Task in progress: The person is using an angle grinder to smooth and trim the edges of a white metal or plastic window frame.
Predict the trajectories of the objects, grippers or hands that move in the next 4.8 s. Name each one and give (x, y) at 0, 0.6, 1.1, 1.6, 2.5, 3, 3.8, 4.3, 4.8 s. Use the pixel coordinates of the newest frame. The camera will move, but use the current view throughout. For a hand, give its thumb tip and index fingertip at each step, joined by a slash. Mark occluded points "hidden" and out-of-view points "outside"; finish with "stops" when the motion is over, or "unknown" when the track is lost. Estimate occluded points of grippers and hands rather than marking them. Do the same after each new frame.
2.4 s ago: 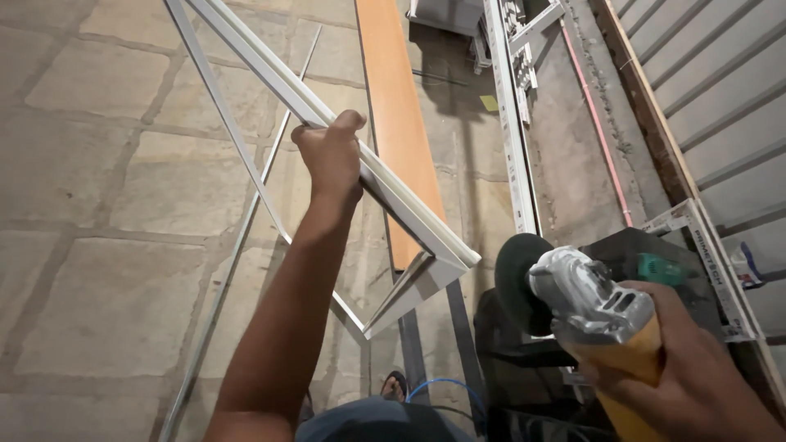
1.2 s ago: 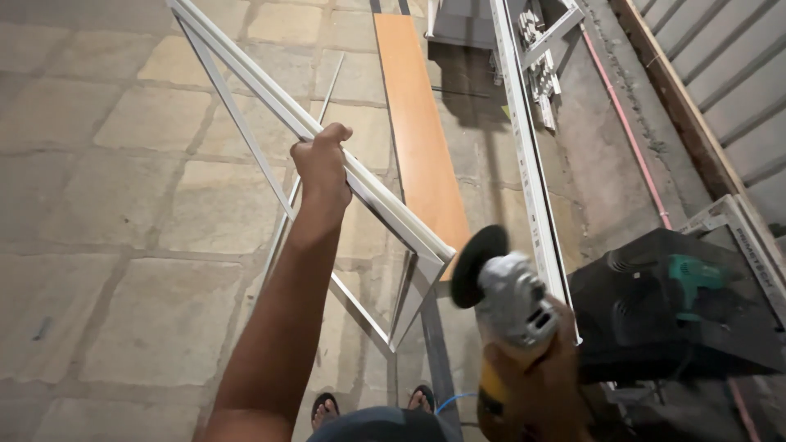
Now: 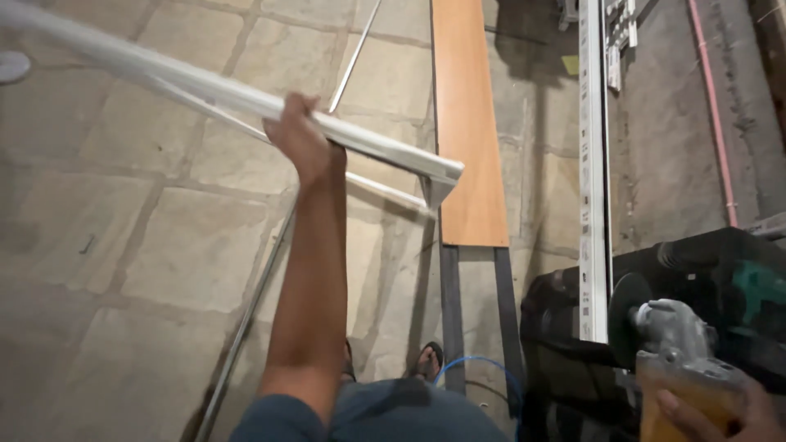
white uPVC window frame: (264, 123) (323, 312) (333, 312) (328, 311) stops
yellow angle grinder: (679, 368) (598, 433) (584, 436) (562, 422) (545, 403) (557, 411) (558, 411) (565, 416) (545, 400)
left hand: (303, 95)/(292, 102) (351, 310)/(342, 299) (388, 319)/(377, 304) (401, 324)/(392, 315) stops
right hand: (721, 396)/(751, 368) (608, 423)/(577, 418) (571, 435)/(569, 416) (548, 430)/(561, 397) (529, 413)/(544, 376) (537, 419)/(556, 384) (540, 423)/(555, 386) (543, 427)/(562, 390) (531, 412)/(540, 372)

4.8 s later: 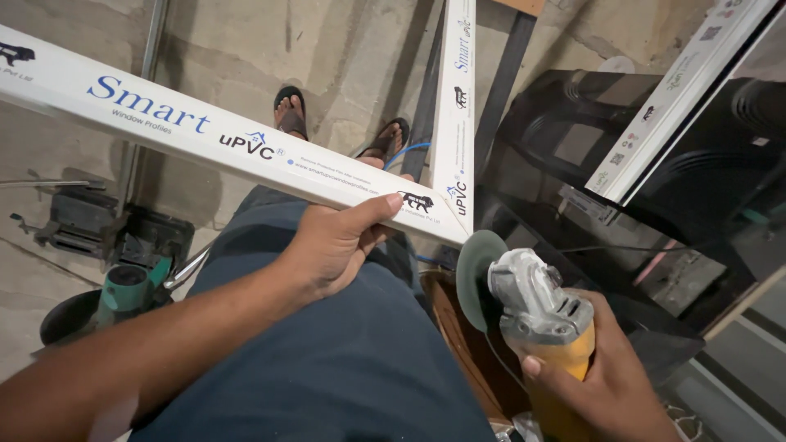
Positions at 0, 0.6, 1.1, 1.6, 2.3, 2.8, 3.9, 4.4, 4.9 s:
white uPVC window frame: (254, 149) (259, 152) (260, 152) (262, 154) (272, 152) stops
yellow angle grinder: (547, 341) (554, 347) (556, 338) (557, 335) (570, 330) (575, 334) (580, 346) (578, 341) (570, 334)
left hand: (392, 199)/(383, 164) (395, 200)/(384, 168) (398, 201)/(388, 170) (400, 202)/(390, 171) (406, 206)/(392, 167) (405, 205)/(396, 170) (406, 204)/(399, 172) (407, 206)/(396, 167) (409, 206)/(396, 166)
right hand: (526, 358)/(551, 294) (531, 359)/(560, 307) (529, 352)/(563, 299) (530, 345)/(568, 294) (542, 335)/(578, 293) (551, 339)/(588, 306) (564, 361)/(584, 322) (549, 348)/(588, 315) (542, 342)/(586, 302)

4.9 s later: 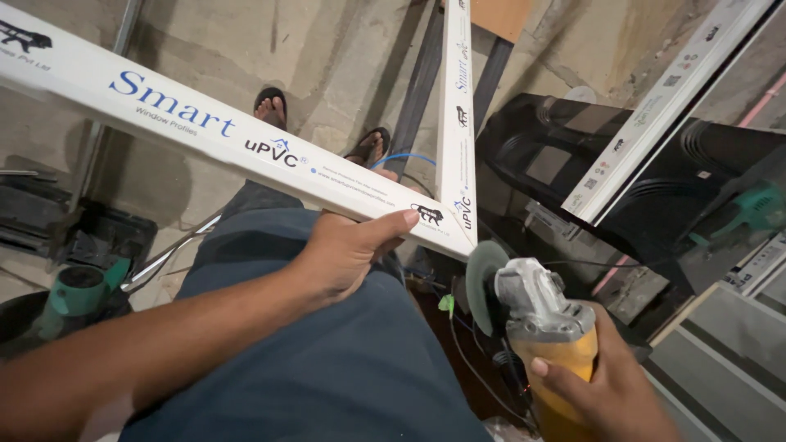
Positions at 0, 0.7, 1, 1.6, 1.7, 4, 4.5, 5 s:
white uPVC window frame: (278, 155) (268, 157) (265, 153) (266, 166) (275, 164) hidden hidden outside
yellow angle grinder: (549, 343) (556, 356) (553, 370) (556, 349) (557, 346) hidden (526, 346) (522, 360)
right hand: (525, 350)/(563, 313) (543, 374)/(562, 327) (544, 384)/(557, 345) (540, 370)/(560, 326) (536, 365)/(562, 324) unknown

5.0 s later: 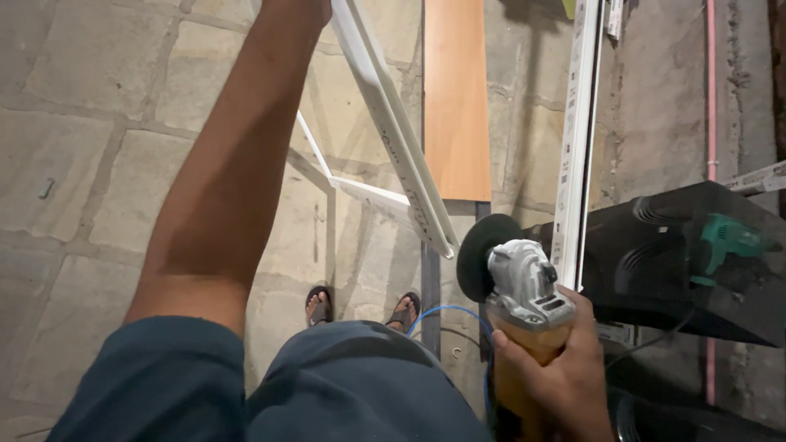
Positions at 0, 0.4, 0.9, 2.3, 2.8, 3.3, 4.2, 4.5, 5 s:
white uPVC window frame: (371, 96) (376, 93) (379, 93) (370, 79) (358, 67) (345, 56) (288, 134) (333, 239) (366, 261)
yellow angle grinder: (528, 328) (539, 336) (510, 350) (511, 354) (510, 344) (551, 369) (599, 337) (602, 367) (573, 404)
left hand: outside outside/(325, 3) outside/(342, 7) (325, 6)/(326, 26) unknown
right hand: (501, 337)/(549, 291) (514, 348)/(557, 302) (484, 371)/(536, 305) (482, 372)/(537, 308) (482, 362)/(541, 299) (530, 384)/(575, 354) (600, 367)/(590, 360) (612, 354)/(575, 363) (580, 379)/(552, 406)

